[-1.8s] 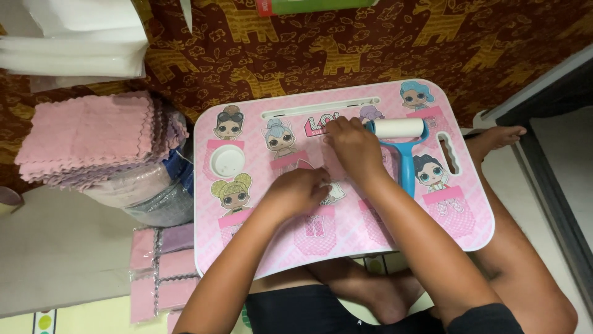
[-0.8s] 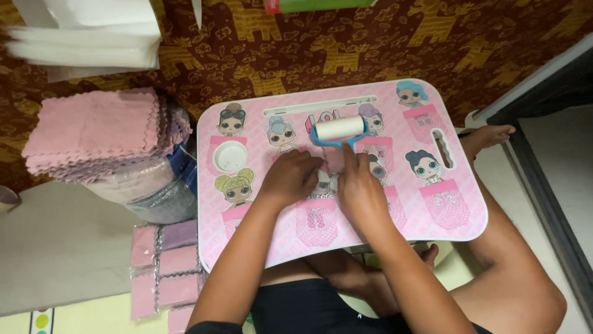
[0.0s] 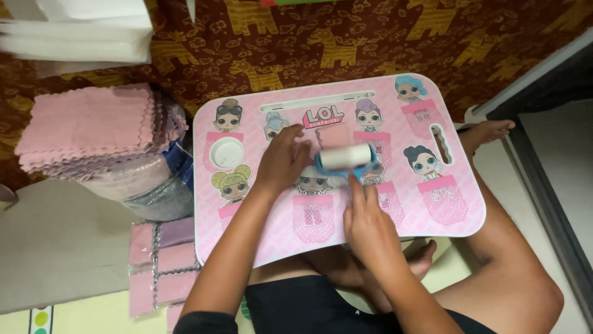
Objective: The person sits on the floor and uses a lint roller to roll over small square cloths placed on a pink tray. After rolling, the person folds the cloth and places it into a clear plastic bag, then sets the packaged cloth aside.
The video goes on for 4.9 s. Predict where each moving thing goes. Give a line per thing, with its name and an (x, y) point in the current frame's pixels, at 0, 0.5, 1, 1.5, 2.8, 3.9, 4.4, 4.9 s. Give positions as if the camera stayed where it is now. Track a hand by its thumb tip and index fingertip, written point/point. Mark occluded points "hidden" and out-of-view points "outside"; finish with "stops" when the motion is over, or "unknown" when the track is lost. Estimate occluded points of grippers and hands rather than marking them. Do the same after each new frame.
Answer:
blue lint roller: (347, 161) (357, 171) (367, 152) (334, 116) (363, 130) outside stops
clear plastic bag: hidden hidden hidden hidden hidden hidden (83, 6) (21, 45)
left hand: (306, 142)/(304, 130) (327, 126)/(329, 125) (316, 178)/(314, 156) (304, 170)/(304, 157) (329, 185)/(331, 164) (333, 184)/(336, 162) (330, 182)/(334, 161) (312, 178)/(310, 134)
right hand: (352, 208)/(350, 177) (364, 220)/(366, 188) (377, 196)/(377, 167) (345, 151)/(341, 126) (376, 172)/(376, 140) (206, 47)/(170, 2) (114, 23)/outside (74, 69)/(62, 68)

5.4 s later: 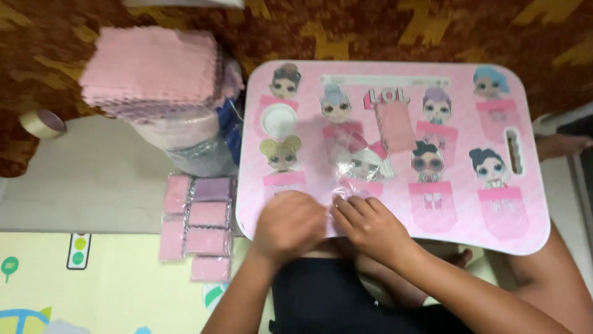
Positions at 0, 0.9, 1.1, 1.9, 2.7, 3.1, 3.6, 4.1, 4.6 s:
folded pink cloth: (395, 126) (395, 126) (395, 126) (395, 126) (395, 126) (395, 126) (395, 126) (391, 126) (382, 136)
clear plastic bag: (343, 186) (346, 190) (346, 189) (333, 181) (346, 190) (353, 193) (350, 193) (353, 187) (348, 187)
left hand: (333, 226)/(330, 217) (335, 189)/(341, 165) (335, 190)/(340, 165) (332, 251)/(342, 209) (341, 183)/(343, 176) (347, 190)/(360, 168) (350, 191)/(350, 175) (350, 189)/(352, 174) (348, 188)/(347, 169)
right hand: (340, 216)/(335, 209) (352, 210)/(362, 178) (354, 213)/(363, 181) (358, 224)/(370, 196) (356, 173)/(360, 140) (373, 187)/(370, 177) (376, 188)/(371, 175) (398, 140)/(406, 125) (394, 141)/(401, 110)

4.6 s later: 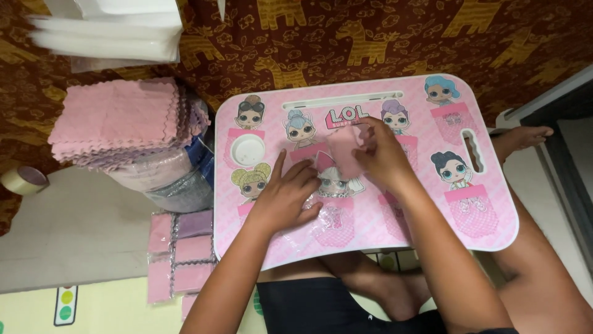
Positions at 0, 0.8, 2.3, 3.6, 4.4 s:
folded pink cloth: (346, 151) (345, 164) (334, 184) (369, 160) (380, 166)
clear plastic bag: (320, 204) (324, 208) (322, 206) (352, 167) (363, 165)
left hand: (320, 205)/(317, 186) (322, 205)/(319, 185) (323, 204)/(318, 184) (301, 139)/(359, 127) (299, 134)/(347, 160)
right hand: (358, 155)/(360, 125) (348, 178)/(345, 147) (339, 191)/(329, 172) (379, 170)/(382, 141) (391, 154)/(395, 122)

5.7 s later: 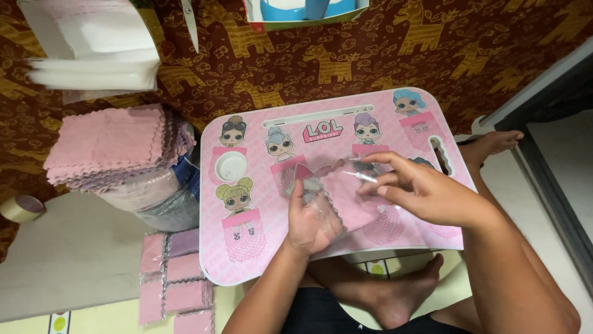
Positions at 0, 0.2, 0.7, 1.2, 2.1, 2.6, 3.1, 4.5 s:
folded pink cloth: (350, 198) (349, 200) (340, 197) (322, 185) (334, 201) (332, 207) (330, 209) (328, 206)
clear plastic bag: (343, 193) (344, 195) (340, 190) (331, 176) (333, 189) (333, 192) (329, 194) (327, 201)
left hand: (296, 177)/(347, 168) (300, 176)/(353, 175) (303, 179)/(350, 169) (323, 172)/(317, 186) (314, 190)/(317, 183) (309, 190)/(314, 181) (303, 194)/(308, 184) (309, 210)/(301, 184)
right hand: (381, 192)/(360, 162) (377, 193)/(351, 158) (371, 200)/(354, 153) (372, 185)/(397, 145) (357, 196)/(367, 149) (356, 192)/(364, 153) (354, 193)/(352, 171) (356, 207)/(354, 165)

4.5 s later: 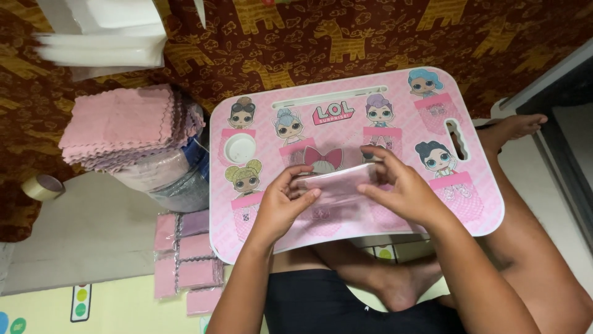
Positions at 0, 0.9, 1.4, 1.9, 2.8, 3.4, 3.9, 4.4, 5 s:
folded pink cloth: (337, 190) (312, 189) (292, 200) (255, 215) (181, 305) (208, 296) (207, 295) (195, 301) (195, 301)
clear plastic bag: (337, 186) (312, 185) (291, 197) (254, 211) (181, 304) (208, 295) (207, 294) (195, 300) (195, 300)
left hand: (318, 194)/(311, 168) (289, 183)/(291, 171) (267, 190)/(272, 177) (226, 212)/(228, 194) (160, 310)/(160, 301) (192, 301)/(188, 295) (192, 304)/(186, 301) (156, 306)/(152, 304) (148, 136)/(143, 125)
right hand: (366, 192)/(366, 149) (337, 187)/(336, 152) (313, 196)/(305, 176) (278, 218)/(264, 202) (198, 300)/(183, 295) (221, 297)/(217, 285) (221, 296)/(216, 285) (213, 314)/(202, 295) (169, 139)/(159, 125)

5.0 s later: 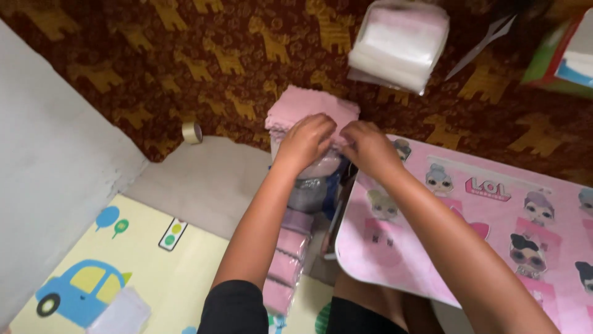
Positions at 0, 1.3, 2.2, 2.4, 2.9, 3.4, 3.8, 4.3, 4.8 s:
blue lint roller: (580, 71) (580, 71) (580, 71) (580, 71) (580, 71) outside (531, 198) (504, 211) (504, 216)
grey cloth: hidden (471, 243) (497, 247) (501, 247) (507, 248) (503, 250) (507, 251) (501, 250) (495, 251)
left hand: (331, 140)/(334, 131) (441, 194)/(445, 191) (475, 251)/(468, 214) (476, 251)/(469, 214) (477, 254)/(477, 216) (472, 252)/(474, 215) (474, 253)/(475, 216) (478, 254)/(474, 216) (473, 254)/(468, 216)
right hand: (343, 149)/(342, 135) (518, 219)/(532, 192) (492, 253)/(500, 225) (502, 237)/(512, 210) outside outside (588, 261)/(577, 237) (522, 244)/(531, 220) (522, 251)/(525, 226)

